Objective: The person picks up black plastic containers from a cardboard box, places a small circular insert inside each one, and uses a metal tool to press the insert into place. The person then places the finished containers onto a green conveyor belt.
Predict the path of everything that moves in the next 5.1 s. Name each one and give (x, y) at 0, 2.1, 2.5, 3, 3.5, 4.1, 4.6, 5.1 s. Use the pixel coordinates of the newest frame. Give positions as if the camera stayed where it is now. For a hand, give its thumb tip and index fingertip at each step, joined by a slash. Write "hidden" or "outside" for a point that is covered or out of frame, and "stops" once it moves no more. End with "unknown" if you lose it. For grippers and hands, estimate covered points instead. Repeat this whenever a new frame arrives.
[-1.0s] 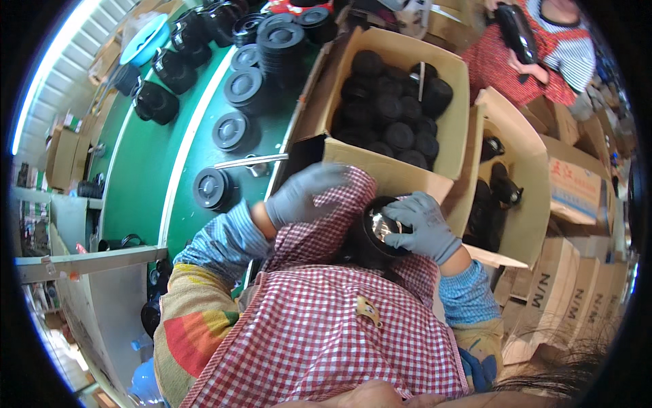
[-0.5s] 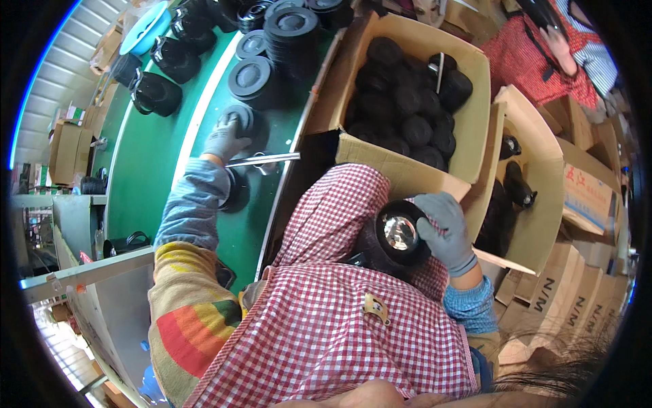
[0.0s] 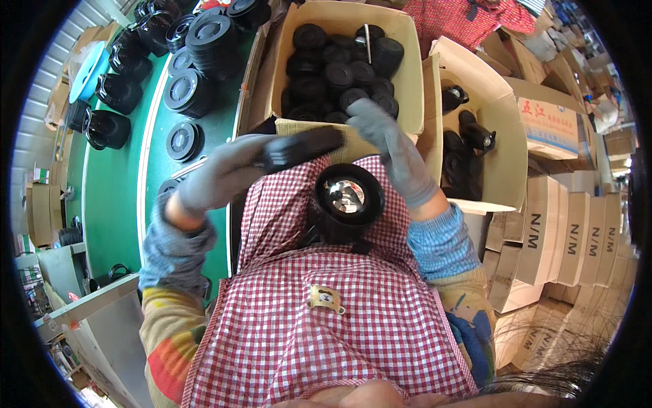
black plastic thermos jug: (344, 207) (348, 225) (349, 224) (352, 224) (348, 220) (335, 214) (335, 209) (344, 211)
round black base cap: (304, 148) (359, 197) (361, 196) (359, 197) (356, 190) (349, 184) stops
left hand: (255, 174)/(274, 139) (340, 211)/(347, 195) (336, 199)/(349, 190) (331, 193)/(338, 171) (330, 163)/(340, 154) (362, 165)/(364, 160) (384, 167)/(374, 162) (370, 165)/(376, 166)
right hand: (390, 133)/(367, 112) (362, 188)/(356, 162) (362, 186)/(356, 163) (367, 185)/(354, 164) (374, 190)/(368, 154) (331, 227)/(310, 185) (315, 239)/(290, 193) (349, 226)/(325, 192)

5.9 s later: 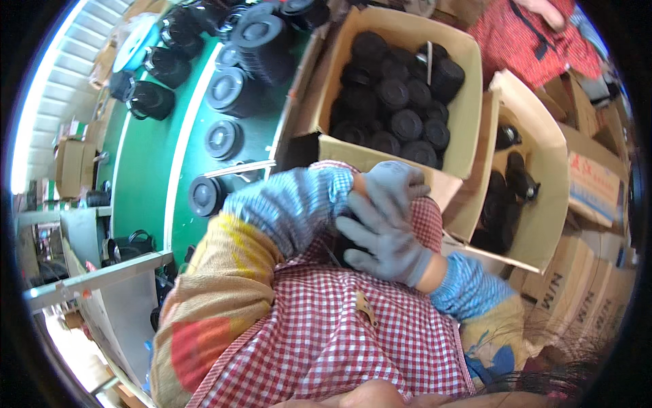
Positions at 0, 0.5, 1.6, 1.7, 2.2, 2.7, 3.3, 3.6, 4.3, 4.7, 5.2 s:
black plastic thermos jug: (351, 243) (371, 259) (371, 259) (371, 259) (371, 259) (371, 259) (371, 259) (371, 259) (371, 259) (354, 222) (171, 164)
round black base cap: (378, 242) (380, 245) (380, 245) (380, 245) (380, 245) (380, 245) (380, 245) (380, 245) (380, 245) (364, 182) hidden
metal T-handle tool: (241, 169) (247, 167) (389, 233) (388, 230) (385, 227) (377, 221) (380, 210) (384, 215) (407, 159) (456, 189) (288, 146)
left hand: (424, 190)/(414, 186) (228, 169)/(225, 164) (365, 237)/(365, 222) (369, 232)/(371, 218) (372, 223)/(362, 218) (399, 178)/(393, 179) (425, 287)/(426, 273) (422, 291)/(422, 280) (318, 210)/(334, 191) (313, 237)/(316, 233) (176, 198)/(171, 187)
right hand: (344, 260)/(337, 220) (419, 208)/(420, 182) (405, 246)/(391, 215) (402, 247)/(391, 212) (397, 243)/(385, 208) (384, 253)/(367, 197) (440, 202)/(374, 194) (391, 183)/(379, 211) (423, 161)/(418, 161) (467, 192)/(449, 191) (314, 157)/(313, 144)

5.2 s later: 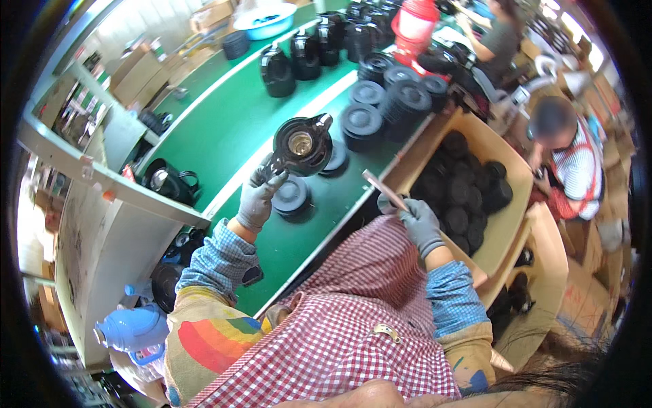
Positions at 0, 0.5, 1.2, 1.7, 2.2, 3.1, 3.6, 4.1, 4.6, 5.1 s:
black plastic thermos jug: (302, 146) (239, 90) (250, 83) stops
metal T-handle tool: (387, 194) (336, 183) stops
black plastic thermos jug: (168, 184) (168, 184) (159, 181) (213, 138) (435, 284) (423, 297) (425, 299) (425, 299) (408, 314) (408, 313)
round black base cap: (289, 194) (289, 194) (289, 194) (289, 194) (289, 194) (286, 191) (354, 195) (467, 280) (437, 301) (434, 301)
left hand: (278, 176)/(278, 164) (236, 98)/(233, 102) (187, 163)/(166, 156) (218, 152)/(214, 145) (401, 272)/(412, 274) (290, 216)/(283, 189) (315, 184)/(340, 184) (463, 251)/(469, 264) (440, 282)/(442, 291) (434, 286)/(438, 292)
right hand: (401, 213)/(403, 203) (367, 203)/(370, 186) (440, 235)/(436, 228) (463, 273)/(461, 263) (472, 295)/(480, 272) (467, 285)/(467, 273) (477, 279)/(478, 263) (485, 289)/(467, 278) (444, 308)/(440, 306) (441, 304)/(437, 304)

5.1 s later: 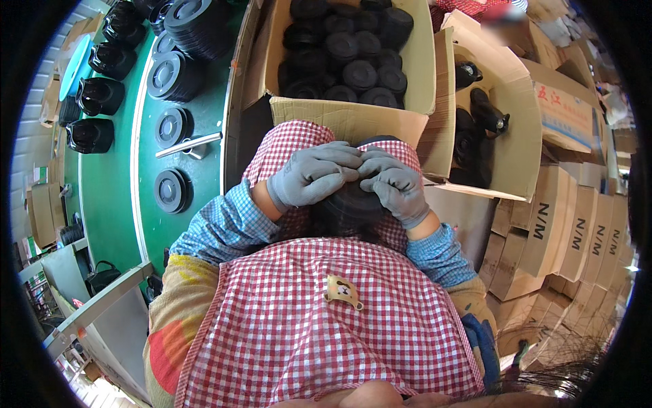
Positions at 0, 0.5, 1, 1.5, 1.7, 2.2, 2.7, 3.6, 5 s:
black plastic thermos jug: (346, 216) (348, 213) (353, 212) (351, 209) (343, 206) (342, 204) (343, 209) (341, 209) (341, 201)
round black base cap: (352, 194) (357, 186) (359, 185) (359, 183) (351, 178) (354, 173) (356, 181) (345, 176) (345, 177)
left hand: (339, 177)/(355, 177) (344, 198)/(352, 180) (350, 203)/(356, 183) (350, 199)/(359, 182) (332, 205)/(342, 161) (343, 176)/(348, 152) (349, 184)/(358, 158) (344, 173)/(336, 110) (360, 145)/(368, 136)
right hand: (372, 187)/(367, 190) (372, 173)/(353, 151) (369, 170)/(353, 146) (360, 178)/(353, 141) (356, 217)/(352, 147) (357, 187)/(354, 149) (363, 201)/(361, 155) (351, 213)/(348, 168) (351, 226)/(323, 163)

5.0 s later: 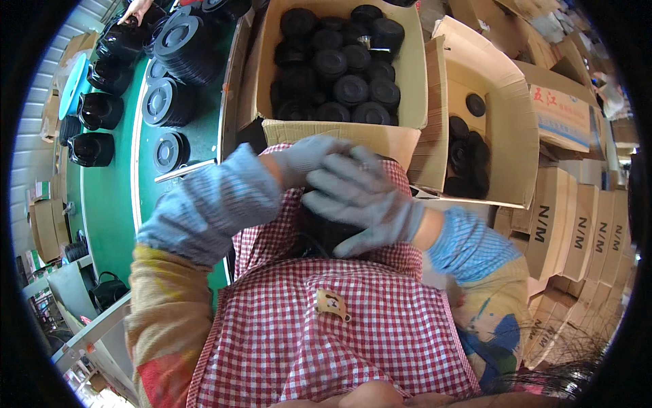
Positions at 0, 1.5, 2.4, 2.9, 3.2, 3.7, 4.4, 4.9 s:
metal T-handle tool: (186, 170) (319, 163) (340, 187) (331, 169) (329, 165) (349, 172) (196, 170) (184, 178)
black plastic thermos jug: (331, 231) (328, 210) (328, 210) (328, 210) (328, 210) (328, 210) (322, 221) (334, 193)
round black base cap: (334, 207) (331, 196) (331, 196) (331, 196) (331, 196) (331, 196) (330, 193) (354, 149)
left hand: (350, 171)/(358, 160) (288, 173)/(284, 152) (327, 165)/(315, 172) (393, 263)/(406, 237) (407, 233)/(404, 218) (342, 249)/(328, 237) (192, 204)/(188, 181) (184, 203)/(170, 188)
right hand: (340, 256)/(309, 199) (339, 179)/(327, 136) (366, 236)/(337, 174) (419, 152)/(334, 137) (381, 135)/(324, 124) (354, 166)/(360, 164) (346, 242)/(337, 177) (364, 192)/(371, 151)

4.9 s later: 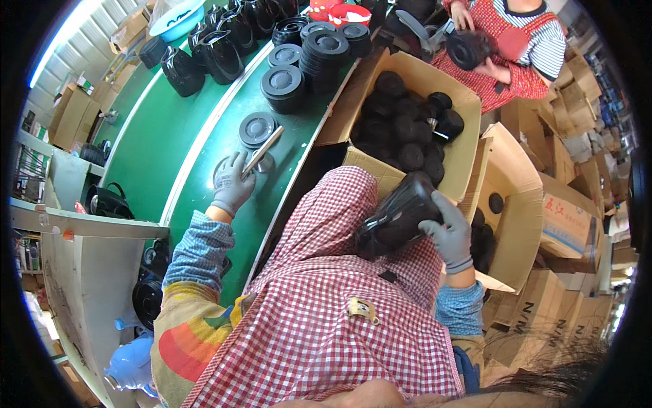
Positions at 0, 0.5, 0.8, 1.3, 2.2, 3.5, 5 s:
black plastic thermos jug: (399, 216) (271, 144) (171, 109) (176, 91) stops
round black base cap: (423, 192) (326, 160) hidden hidden hidden hidden hidden
black plastic thermos jug: (108, 203) (108, 203) (108, 203) (108, 203) (159, 72) (384, 233) (382, 249)
round black base cap: (281, 82) (281, 82) (281, 82) (281, 82) (281, 82) (283, 81) (397, 229)
left hand: (251, 173)/(246, 153) (228, 185)/(243, 172) (174, 121)/(166, 119) (146, 118)/(131, 125) (156, 102)/(149, 89) (296, 100)/(287, 76) (391, 213)/(401, 214)
right hand: (420, 224)/(435, 196) (345, 205)/(336, 180) (386, 203)/(382, 188) (397, 210)/(395, 199) (385, 215)/(383, 202) (400, 225)/(402, 199) (402, 229)/(408, 233)

